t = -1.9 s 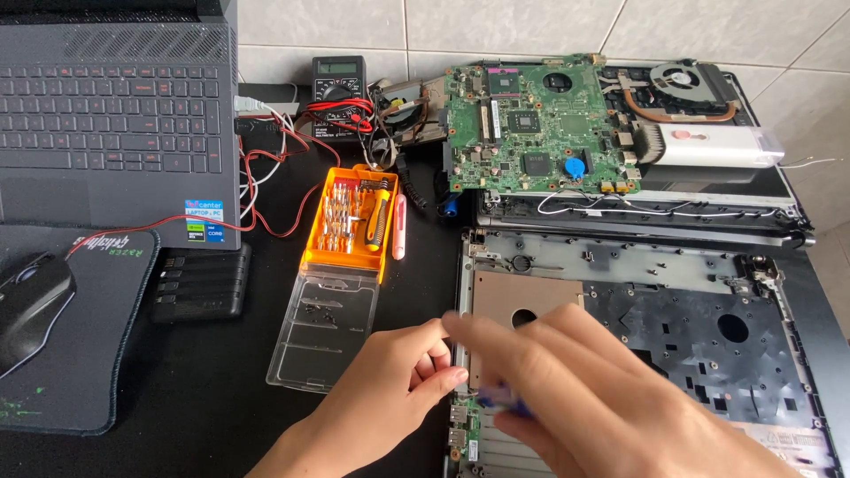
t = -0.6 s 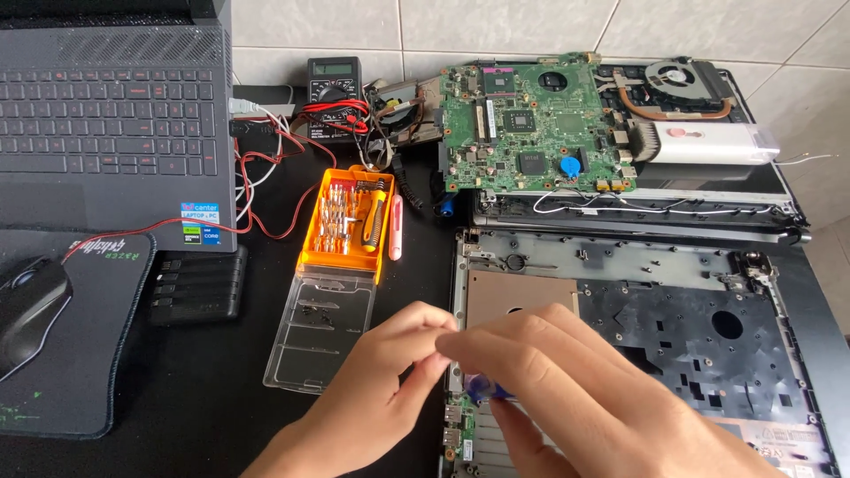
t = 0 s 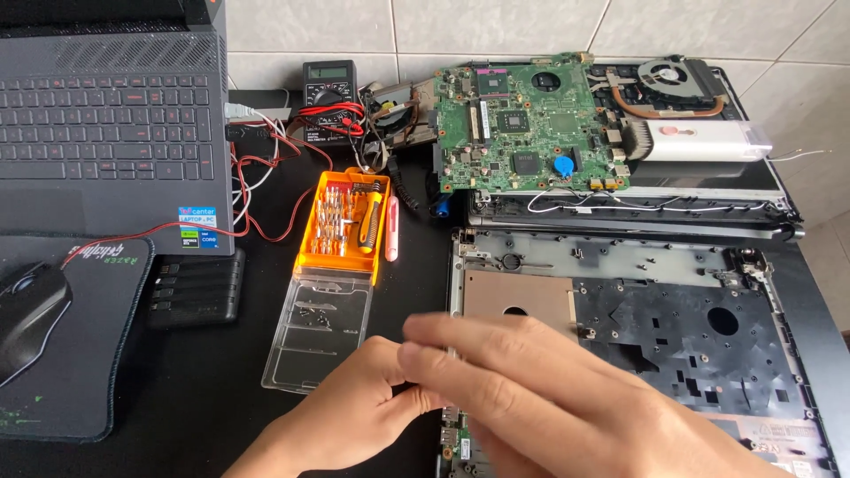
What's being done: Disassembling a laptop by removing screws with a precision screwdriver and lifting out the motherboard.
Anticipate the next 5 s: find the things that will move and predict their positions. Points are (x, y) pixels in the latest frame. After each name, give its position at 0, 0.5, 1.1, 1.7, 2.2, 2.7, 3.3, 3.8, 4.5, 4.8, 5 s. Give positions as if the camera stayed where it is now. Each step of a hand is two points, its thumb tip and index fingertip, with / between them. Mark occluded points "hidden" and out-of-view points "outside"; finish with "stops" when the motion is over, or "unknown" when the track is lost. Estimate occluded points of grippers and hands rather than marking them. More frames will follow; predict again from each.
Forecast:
blue and grey precision screwdriver: (489, 380) (499, 378) (476, 372) (473, 392) (464, 387) (478, 367) (480, 382) (478, 375) (470, 398) (465, 407) (474, 370)
left hand: (461, 385)/(461, 405) (473, 400)/(476, 402) (478, 400)/(473, 393) (468, 394)/(462, 403) (466, 389)/(461, 405) (471, 396)/(464, 400) (467, 393)/(461, 394) (472, 394)/(467, 404) (471, 399)/(461, 409) (472, 406)/(465, 404) (468, 395)/(468, 408)
right hand: (469, 413)/(396, 359) (457, 411)/(423, 368) (457, 392)/(425, 363) (439, 428)/(415, 354) (463, 432)/(439, 359) (456, 430)/(430, 361) (459, 429)/(433, 360) (459, 429)/(431, 365) (459, 429)/(428, 369) (455, 427)/(425, 366) (463, 429)/(432, 368)

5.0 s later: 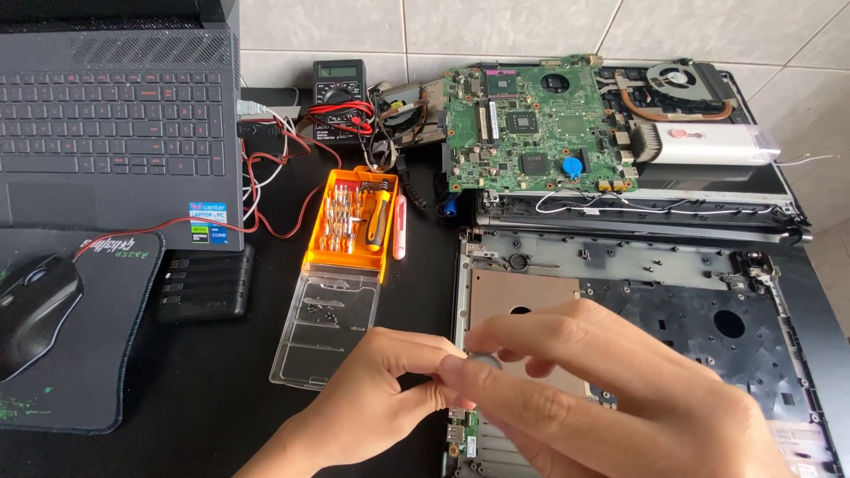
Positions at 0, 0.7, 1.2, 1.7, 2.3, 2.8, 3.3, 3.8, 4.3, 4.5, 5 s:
blue and grey precision screwdriver: (483, 366) (474, 390) (494, 365) (496, 375) (488, 365) (501, 370) (484, 399) (481, 388) (482, 379) (485, 385) (477, 380)
left hand: (475, 392)/(475, 405) (471, 384)/(466, 400) (484, 402)/(465, 396) (477, 394)/(473, 387) (487, 403)/(477, 397) (479, 395)/(463, 397) (482, 398)/(471, 397) (479, 393)/(470, 399) (479, 393)/(469, 393) stops
right hand: (475, 422)/(445, 361) (468, 406)/(449, 363) (478, 392)/(442, 360) (478, 407)/(445, 360) (479, 407)/(438, 373) (469, 399)/(441, 369) (474, 410)/(446, 369) (482, 430)/(453, 355) (485, 409)/(457, 310) (473, 421)/(450, 342) (482, 410)/(455, 358)

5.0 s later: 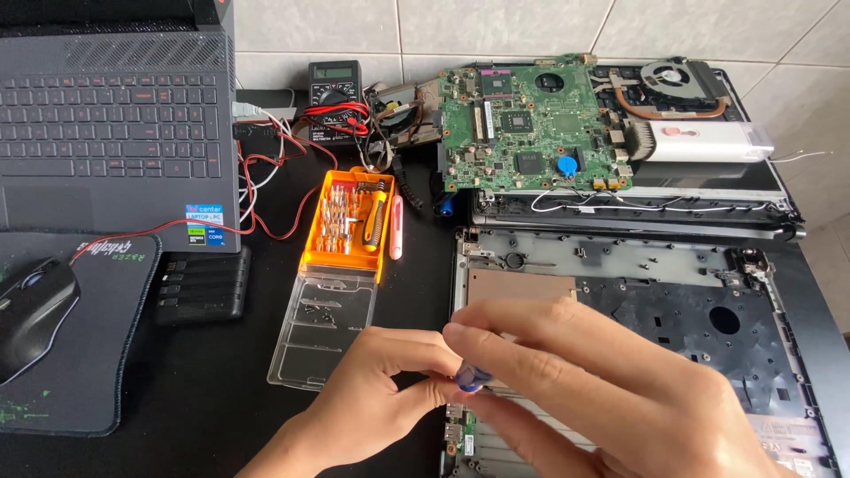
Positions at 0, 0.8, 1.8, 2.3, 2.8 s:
right hand: (477, 405)/(450, 354) (468, 408)/(448, 331) (463, 403)/(452, 360) (471, 400)/(454, 360) (480, 397)/(457, 349)

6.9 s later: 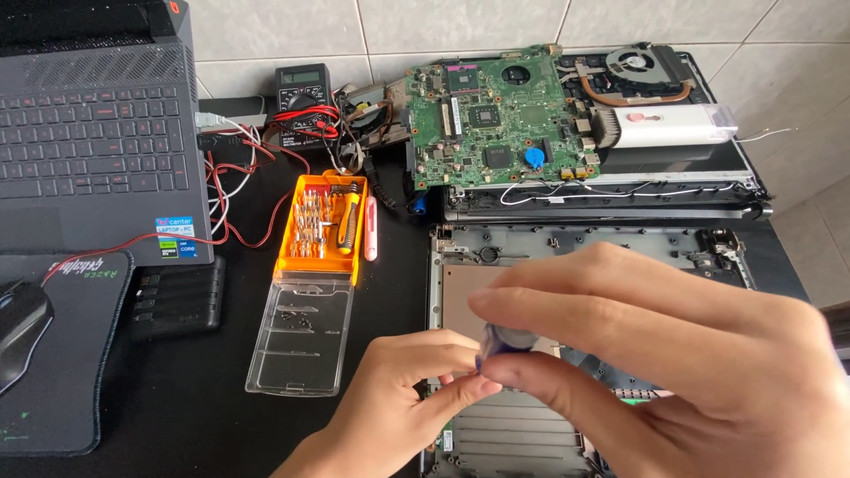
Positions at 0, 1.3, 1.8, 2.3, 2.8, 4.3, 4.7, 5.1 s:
blue and grey precision screwdriver: (502, 341) (389, 348) (396, 342) (404, 349) (429, 407) hidden hidden hidden
left hand: (497, 382)/(501, 378) (421, 381)/(429, 386) (425, 387)/(434, 389) (430, 402)/(440, 401) (434, 443)/(436, 463) (422, 442)/(420, 467) (410, 433)/(386, 464) (411, 431)/(368, 472)
right hand: (710, 374)/(691, 303) (551, 384)/(540, 382) (557, 393)/(558, 392) (565, 370)/(544, 342) (397, 442)/(379, 362) outside/(354, 424) outside/(357, 434) outside/(362, 455)

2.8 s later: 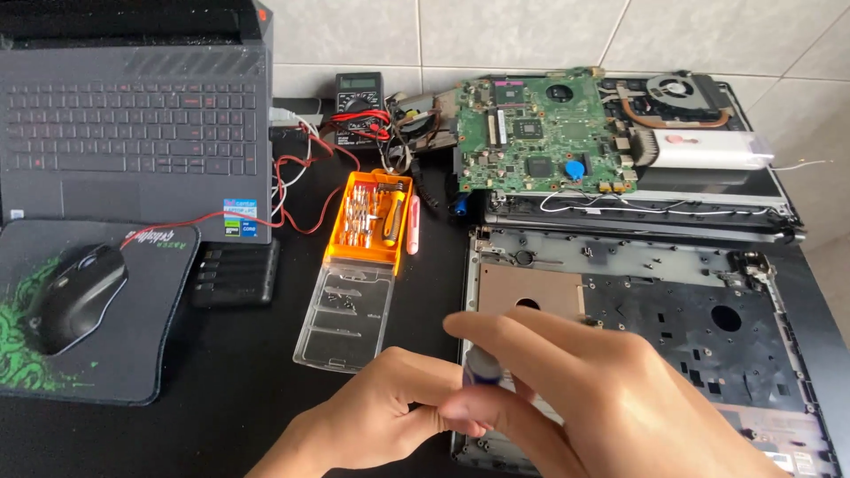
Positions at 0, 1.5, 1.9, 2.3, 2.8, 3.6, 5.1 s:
blue and grey precision screwdriver: (481, 376) hidden hidden hidden (470, 440) (474, 417) (474, 409)
left hand: (476, 416)/(479, 432) (462, 417)/(460, 438) (450, 408)/(429, 432) (453, 405)/(414, 435) (471, 424)/(466, 441) (474, 427)/(478, 429) (482, 430)/(474, 435)
right hand: (461, 394)/(445, 327) (461, 432)/(426, 373) (459, 429)/(429, 381) (455, 428)/(435, 398) (453, 443)/(457, 412) (479, 419)/(443, 375) (465, 428)/(452, 387)

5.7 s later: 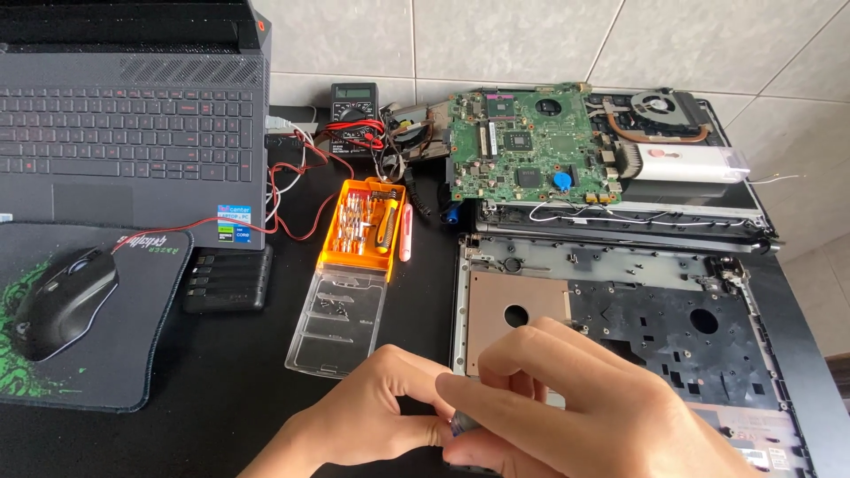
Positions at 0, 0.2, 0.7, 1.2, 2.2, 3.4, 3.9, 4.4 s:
blue and grey precision screwdriver: (464, 421) (465, 414) (464, 427) (467, 431) (467, 402) (489, 407) (474, 399) (462, 419)
left hand: (459, 432)/(452, 440) (471, 433)/(454, 442) (466, 434)/(458, 438) (469, 439)/(465, 435) (463, 422)/(447, 437) (464, 432)/(452, 440) (463, 433)/(459, 436) (471, 441)/(469, 435)
right hand: (458, 430)/(434, 381) (453, 417)/(444, 378) (462, 426)/(437, 397) (464, 430)/(423, 387) (473, 444)/(430, 422) (464, 434)/(426, 422) (467, 423)/(436, 395) (472, 411)/(435, 383)

